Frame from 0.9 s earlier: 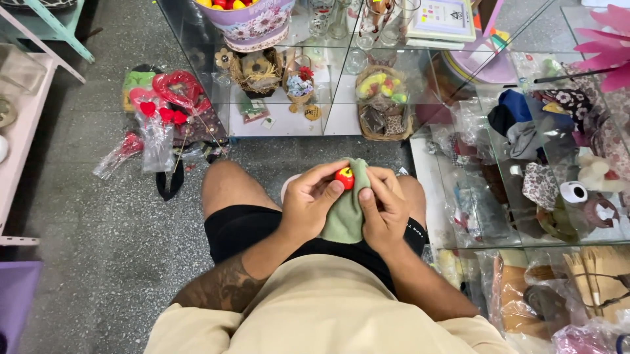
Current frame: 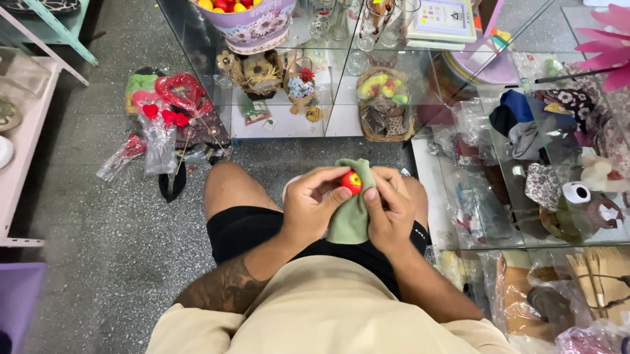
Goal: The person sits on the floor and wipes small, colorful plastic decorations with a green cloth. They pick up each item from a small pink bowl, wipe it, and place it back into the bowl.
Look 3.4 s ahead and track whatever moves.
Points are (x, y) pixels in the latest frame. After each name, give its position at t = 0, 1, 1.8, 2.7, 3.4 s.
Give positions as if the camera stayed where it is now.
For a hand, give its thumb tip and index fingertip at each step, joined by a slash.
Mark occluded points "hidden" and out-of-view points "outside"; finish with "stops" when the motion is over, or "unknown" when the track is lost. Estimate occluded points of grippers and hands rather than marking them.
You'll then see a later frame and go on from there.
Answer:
small red plastic apple: (351, 182) (337, 173) (350, 184) (348, 179) (348, 186)
green cloth: (350, 208) (361, 206) (352, 209) (357, 195) (354, 201)
left hand: (354, 189)/(346, 167) (345, 181)/(334, 163) (358, 194)/(350, 170) (357, 197)/(346, 167) (349, 195)/(352, 171)
right hand: (369, 187)/(365, 166) (367, 184)/(365, 166) (366, 192)/(365, 162) (363, 198)/(370, 169) (367, 200)/(369, 175)

